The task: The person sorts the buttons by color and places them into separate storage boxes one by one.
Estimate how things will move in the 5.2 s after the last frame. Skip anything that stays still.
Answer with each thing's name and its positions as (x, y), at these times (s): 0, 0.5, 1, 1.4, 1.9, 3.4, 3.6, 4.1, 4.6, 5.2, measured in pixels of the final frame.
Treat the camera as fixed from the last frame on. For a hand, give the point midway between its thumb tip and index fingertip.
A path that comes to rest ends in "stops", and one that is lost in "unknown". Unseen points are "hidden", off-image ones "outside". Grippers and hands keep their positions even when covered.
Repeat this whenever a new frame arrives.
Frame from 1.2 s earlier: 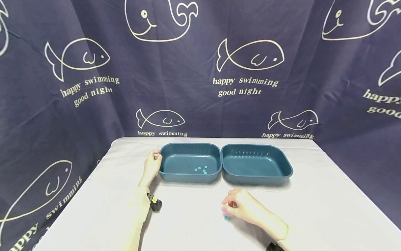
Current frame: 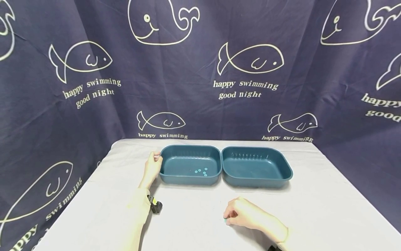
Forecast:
small blue button: (226, 221) (225, 221) (226, 221) (226, 221) (225, 210) (216, 179) (215, 176) (212, 170) (210, 166) (206, 164)
right hand: (230, 222) (231, 225) (231, 224) (231, 223) (229, 213) (220, 181) (219, 178) (216, 172) (214, 168) (210, 166)

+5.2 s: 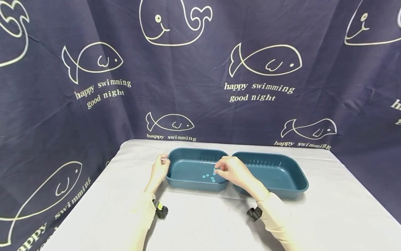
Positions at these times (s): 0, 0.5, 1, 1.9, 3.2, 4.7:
small blue button: (215, 169) (212, 169) (209, 169) (206, 170) (206, 168) (206, 172)
right hand: (219, 172) (215, 170) (213, 170) (209, 169) (209, 167) (215, 167)

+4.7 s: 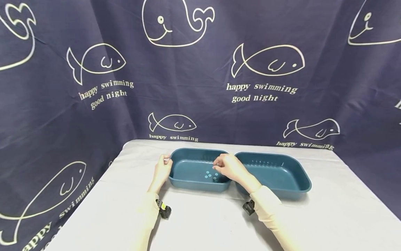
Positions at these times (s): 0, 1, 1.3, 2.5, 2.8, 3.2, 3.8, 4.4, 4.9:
right hand: (217, 168) (228, 178) (230, 180) (235, 193) (235, 197) (235, 200) (236, 205) (237, 212) (236, 214)

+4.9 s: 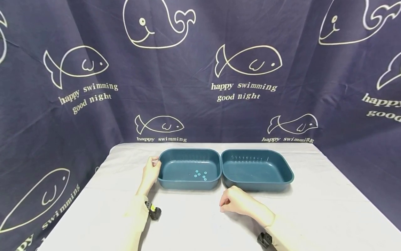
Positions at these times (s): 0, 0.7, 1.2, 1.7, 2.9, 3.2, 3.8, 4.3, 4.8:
small pink button: (221, 208) (221, 208) (220, 202) (220, 195) (223, 177) (224, 175) (228, 172) (233, 169) (238, 168)
right hand: (224, 209) (225, 209) (223, 202) (223, 196) (226, 179) (228, 176) (231, 171) (236, 169) (241, 168)

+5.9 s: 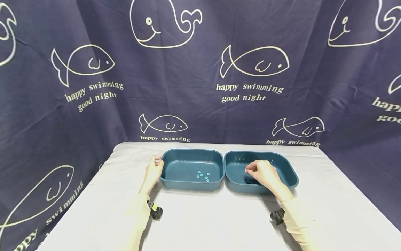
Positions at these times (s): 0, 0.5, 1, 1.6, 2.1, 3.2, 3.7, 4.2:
right hand: (250, 171) (252, 171) (253, 171) (247, 169) (239, 172) (226, 185) (222, 191) (221, 195)

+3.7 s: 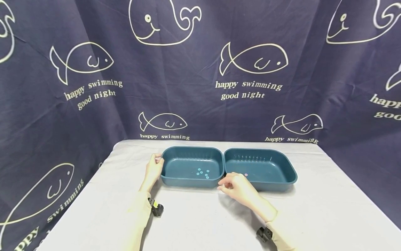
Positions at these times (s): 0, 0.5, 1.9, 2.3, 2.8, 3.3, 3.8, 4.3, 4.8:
small pink button: hidden hidden (217, 212) (217, 212) (216, 211) (216, 211) (215, 205) (219, 192) (225, 180)
right hand: (222, 187) (221, 192) (220, 211) (220, 212) (220, 212) (220, 213) (219, 206) (223, 193) (229, 182)

